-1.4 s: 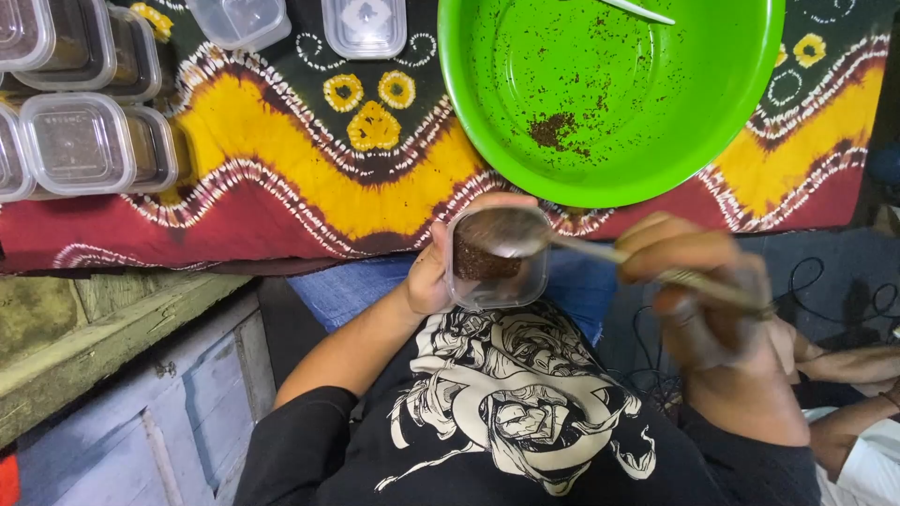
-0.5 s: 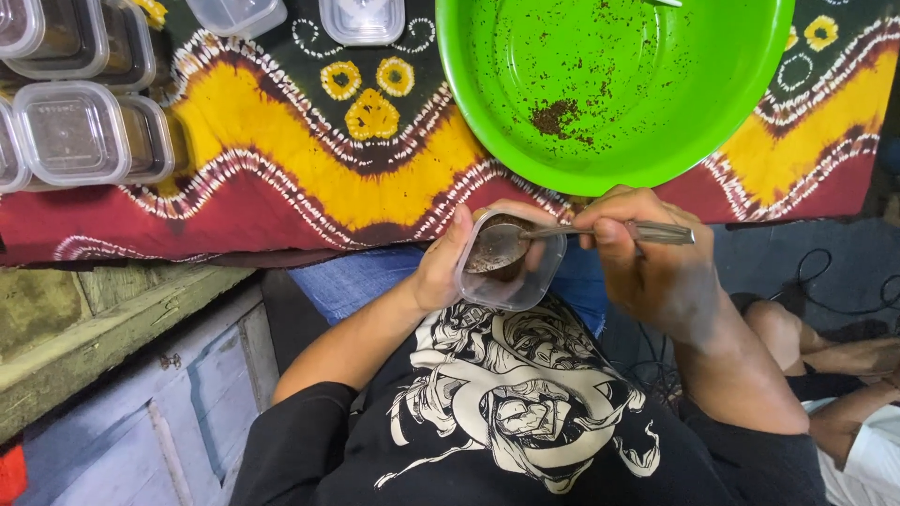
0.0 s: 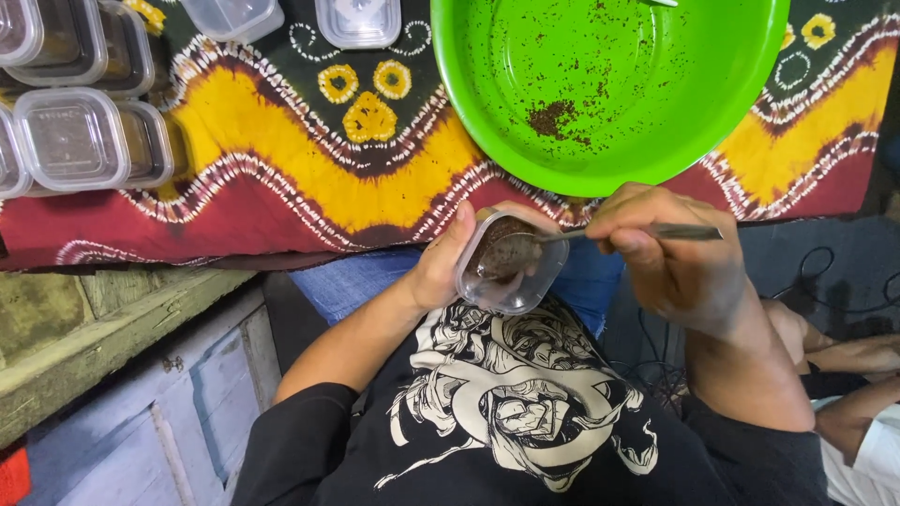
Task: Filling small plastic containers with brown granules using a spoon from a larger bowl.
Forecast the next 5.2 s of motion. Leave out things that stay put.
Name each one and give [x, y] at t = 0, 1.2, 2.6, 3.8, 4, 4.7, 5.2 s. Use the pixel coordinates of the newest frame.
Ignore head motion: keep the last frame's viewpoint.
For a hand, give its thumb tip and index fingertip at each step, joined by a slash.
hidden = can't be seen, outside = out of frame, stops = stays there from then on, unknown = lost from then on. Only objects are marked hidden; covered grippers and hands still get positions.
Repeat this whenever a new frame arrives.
small clear plastic container of brown granules: [510, 261] [507, 245] outside [618, 64] [622, 65] [569, 0] [592, 22]
metal spoon: [591, 235] [609, 265] [630, 39] outside outside [743, 1] outside
left hand: [464, 206]/[550, 230] [454, 197]/[555, 233] outside outside/[655, 29] outside/[664, 22] outside outside
right hand: [620, 236]/[595, 228] [645, 300]/[615, 270] [643, 20]/[628, 33] outside outside [753, 48]/outside outside

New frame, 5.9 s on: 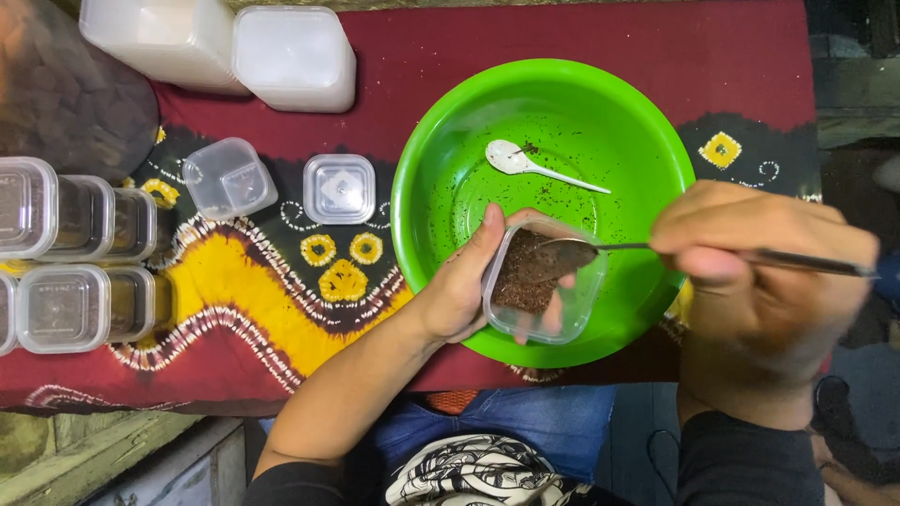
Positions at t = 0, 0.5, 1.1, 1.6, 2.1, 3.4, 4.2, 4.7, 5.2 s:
small clear plastic container of brown granules: [544, 281] [536, 272] [540, 285] [526, 300] [463, 457] [403, 345] [419, 345] [420, 341] [422, 338]
metal spoon: [668, 249] [648, 241] [654, 239] [700, 273] [526, 473] [440, 359] [449, 339] [452, 347] [460, 346]
left hand: [497, 209]/[575, 241] [492, 202]/[567, 239] [501, 208]/[583, 262] [467, 232]/[563, 257] [409, 408]/[483, 399] [362, 312]/[433, 305] [384, 307]/[446, 312] stops
right hand: [689, 263]/[667, 244] [660, 247]/[640, 231] [677, 225]/[644, 227] [797, 247]/[735, 243] [550, 477]/[542, 467] [453, 361]/[450, 359] [460, 332]/[454, 334] [463, 346]/[461, 347] [472, 342]/[467, 344]

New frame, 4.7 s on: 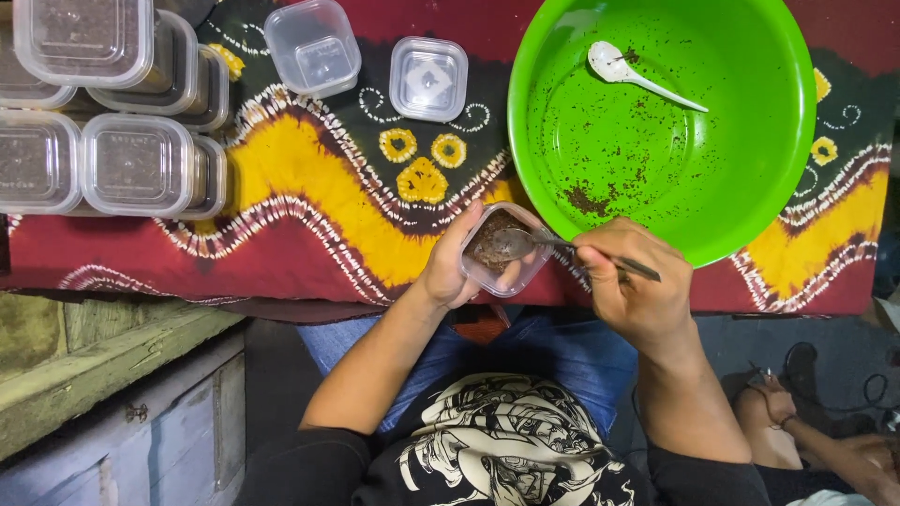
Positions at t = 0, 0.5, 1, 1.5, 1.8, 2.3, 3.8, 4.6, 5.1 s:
small clear plastic container of brown granules: [505, 249] [504, 247] [505, 249] [507, 245] [504, 245] [504, 249] [520, 262] [520, 259] [523, 253]
metal spoon: [562, 246] [574, 244] [575, 247] [572, 236] [570, 237] [578, 256] [584, 243] [570, 232] [624, 255]
left hand: [475, 206]/[539, 224] [471, 205]/[533, 224] [474, 206]/[539, 226] [474, 199]/[536, 218] [474, 198]/[532, 218] [476, 204]/[540, 223] [484, 207]/[546, 234] [498, 208]/[544, 230] [486, 219]/[538, 221]
right hand: [577, 244]/[570, 248] [591, 239]/[580, 243] [589, 238]/[575, 239] [590, 226]/[579, 232] [589, 224]/[574, 233] [599, 247]/[587, 255] [598, 238]/[588, 235] [573, 226]/[572, 232] [666, 252]/[644, 239]

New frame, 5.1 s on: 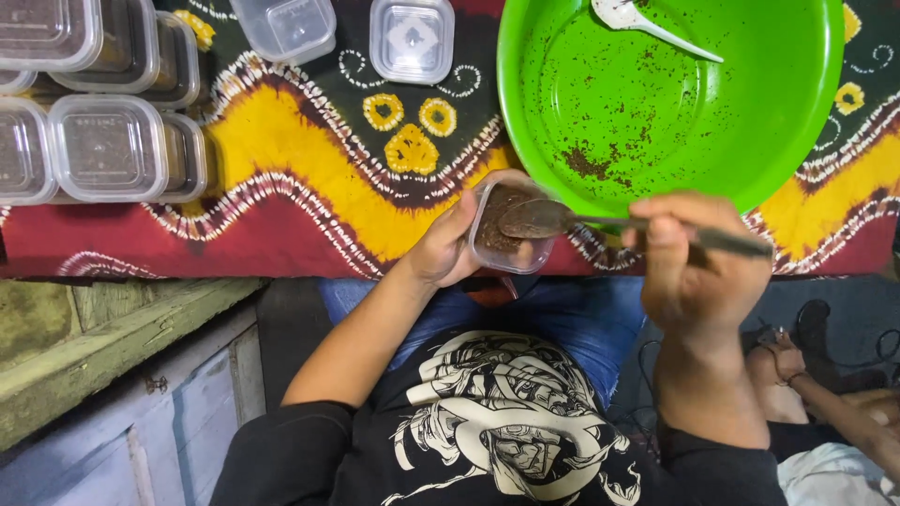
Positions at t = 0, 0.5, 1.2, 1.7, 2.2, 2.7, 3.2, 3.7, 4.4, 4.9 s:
small clear plastic container of brown granules: [515, 225] [494, 245] [499, 260] [505, 256] [501, 242] [506, 244] [507, 242] [495, 262] [490, 252] [490, 259]
metal spoon: [619, 225] [549, 279] [560, 301] [532, 304] [530, 299] [527, 299] [537, 316] [590, 273] [560, 269] [548, 269]
left hand: [473, 191]/[530, 190] [449, 267]/[501, 178] [461, 288]/[510, 198] [476, 288]/[503, 203] [490, 285]/[486, 192] [504, 284]/[481, 198] [490, 277]/[487, 197] [430, 257]/[520, 206] [449, 214]/[523, 204] [450, 214]/[531, 223]
right hand: [663, 221]/[642, 207] [562, 318]/[559, 300] [571, 338]/[576, 318] [522, 339]/[530, 326] [511, 339]/[528, 319] [500, 340]/[525, 323] [540, 390]/[562, 360] [626, 281]/[606, 273] [584, 263]/[569, 265] [562, 266]/[550, 263]

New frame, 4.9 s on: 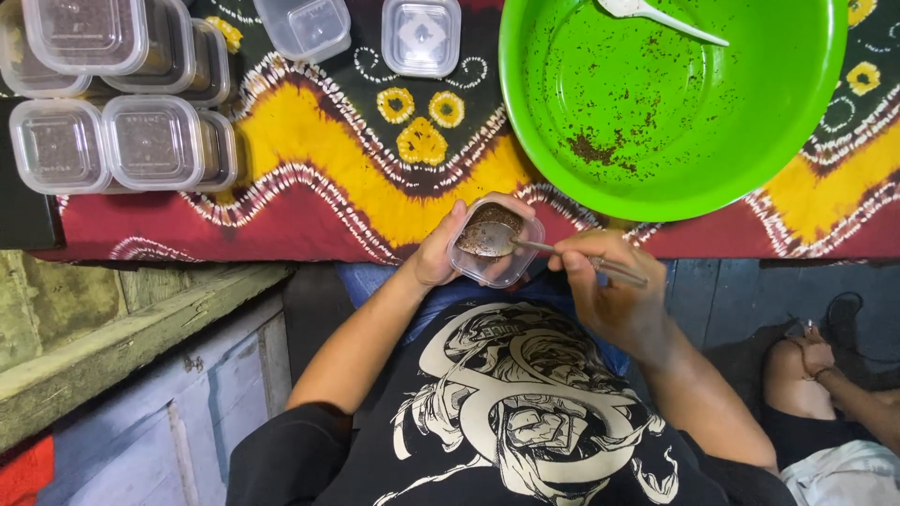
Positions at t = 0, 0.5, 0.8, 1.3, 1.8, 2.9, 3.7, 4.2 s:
metal spoon: [551, 250] [541, 263] [543, 264] [531, 278] [579, 254] [547, 242] [525, 201] [568, 207]
left hand: [458, 199]/[537, 208] [457, 201]/[521, 215] [454, 198]/[520, 215] [457, 193]/[526, 226] [461, 199]/[523, 233] [478, 201]/[531, 234] [478, 193]/[521, 261] [478, 195]/[524, 229]
right hand: [564, 247]/[553, 245] [543, 282]/[547, 268] [539, 289]/[545, 274] [516, 307]/[526, 290] [598, 258]/[588, 246] [541, 241]/[534, 241] [524, 191]/[524, 200] [576, 193]/[561, 205]

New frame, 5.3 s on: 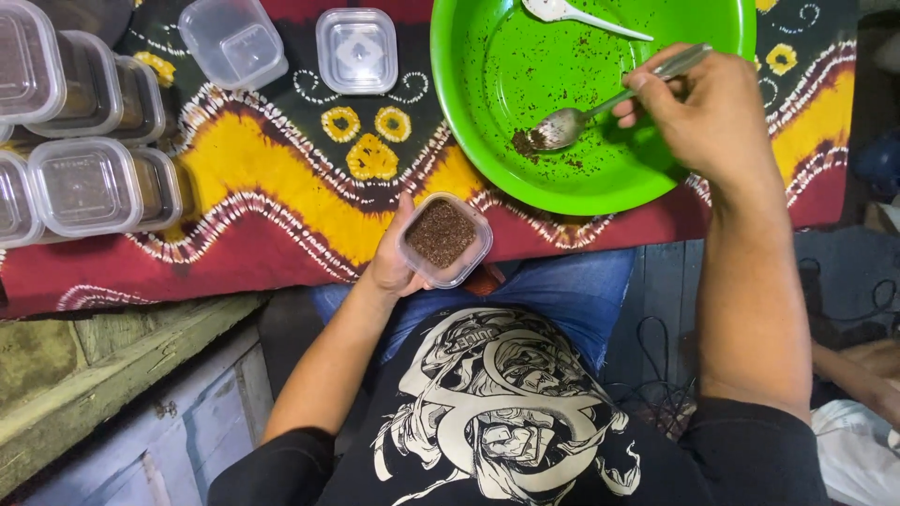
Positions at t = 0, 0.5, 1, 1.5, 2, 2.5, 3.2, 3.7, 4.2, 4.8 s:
metal spoon: [619, 98] [638, 125] [502, 250] [496, 250] [486, 283] [483, 283] [497, 278] [499, 247] [506, 231] [523, 256]
left hand: [402, 197]/[469, 215] [406, 196]/[476, 213] [404, 196]/[472, 215] [399, 190]/[476, 240] [405, 194]/[476, 228] [410, 198]/[468, 245] [416, 203]/[458, 255] [414, 198]/[477, 260] [424, 208]/[480, 242] [417, 286]/[439, 181]
right hand: [634, 82]/[627, 85] [675, 89]/[654, 108] [532, 269]/[513, 255] [496, 271]/[504, 259] [473, 299]/[479, 292] [481, 303]/[482, 295] [503, 303]/[497, 287] [510, 241]/[503, 249] [515, 223]/[507, 227] [537, 249]/[527, 244]

